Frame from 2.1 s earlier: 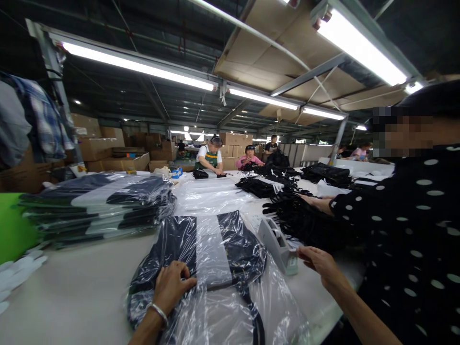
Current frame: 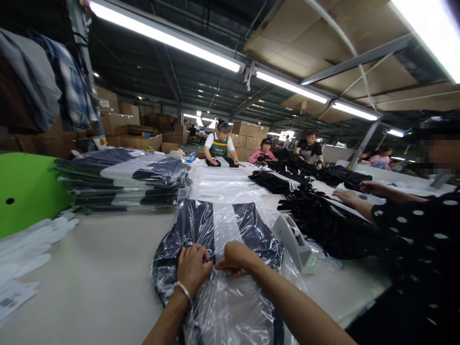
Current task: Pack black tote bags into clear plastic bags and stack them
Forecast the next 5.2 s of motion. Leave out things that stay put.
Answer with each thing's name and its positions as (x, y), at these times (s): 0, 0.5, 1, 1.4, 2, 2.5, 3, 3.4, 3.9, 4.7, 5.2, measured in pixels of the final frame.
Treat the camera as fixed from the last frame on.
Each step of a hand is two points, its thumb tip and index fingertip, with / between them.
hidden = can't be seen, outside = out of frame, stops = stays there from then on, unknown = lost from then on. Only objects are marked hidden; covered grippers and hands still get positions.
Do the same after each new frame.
black tote bag in clear plastic bag: (224, 257) (224, 257) (224, 257) (223, 256) (226, 258) (228, 258) (223, 248) (225, 254) (224, 258) (221, 262) (225, 268)
left hand: (207, 262)/(207, 261) (208, 262)/(207, 262) (208, 253)/(205, 258) (164, 256)/(154, 251) (179, 248)/(167, 255) (185, 223)/(179, 225) (206, 249)/(209, 245) outside (210, 322)/(223, 305) outside/(235, 307) outside
right hand: (218, 269)/(230, 272) (222, 263)/(237, 269) (214, 268)/(227, 271) (254, 255)/(257, 252) unknown

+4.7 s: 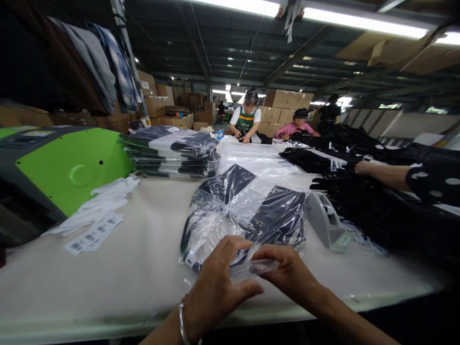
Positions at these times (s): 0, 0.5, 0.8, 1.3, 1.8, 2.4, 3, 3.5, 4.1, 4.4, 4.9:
piece of clear tape: hidden hidden hidden hidden hidden hidden hidden hidden hidden (343, 217) (349, 245)
left hand: (258, 286)/(252, 250) (277, 318)/(270, 283) (217, 265)/(214, 272) (202, 258)/(202, 257) (229, 207)/(229, 208) (233, 209)/(232, 210) (230, 212)/(231, 212) stops
right hand: (254, 266)/(254, 266) (283, 281)/(280, 284) (278, 246)/(274, 248) (240, 213)/(241, 216) (241, 219)/(244, 218) (240, 220)/(244, 217) (256, 227)/(257, 223) (296, 241)/(295, 237) (341, 219)/(340, 225) (347, 215)/(348, 220) (352, 248)/(355, 254)

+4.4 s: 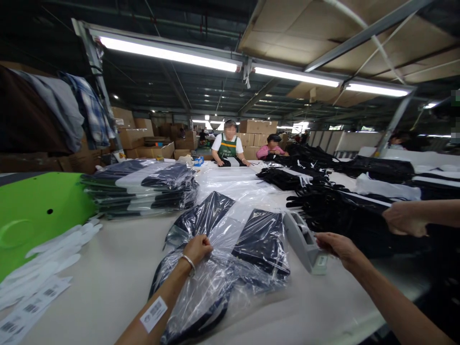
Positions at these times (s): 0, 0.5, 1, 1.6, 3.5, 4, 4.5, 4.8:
piece of clear tape: (315, 237) (327, 266) (223, 253) (210, 241) hidden hidden hidden hidden
piece of clear tape: hidden hidden hidden hidden (316, 241) (335, 259) (282, 259) (245, 260)
left hand: (209, 249)/(208, 248) (210, 249)/(208, 249) (210, 250)/(209, 248) (210, 251)/(209, 248) (201, 261)/(195, 270) (201, 261)/(195, 272) (200, 262)/(197, 270) (200, 263)/(199, 269)
right hand: (317, 234)/(319, 239) (330, 268)/(335, 275) (225, 253)/(228, 257) (216, 256)/(216, 245) (314, 237)/(319, 244) (334, 259)/(343, 265) unknown

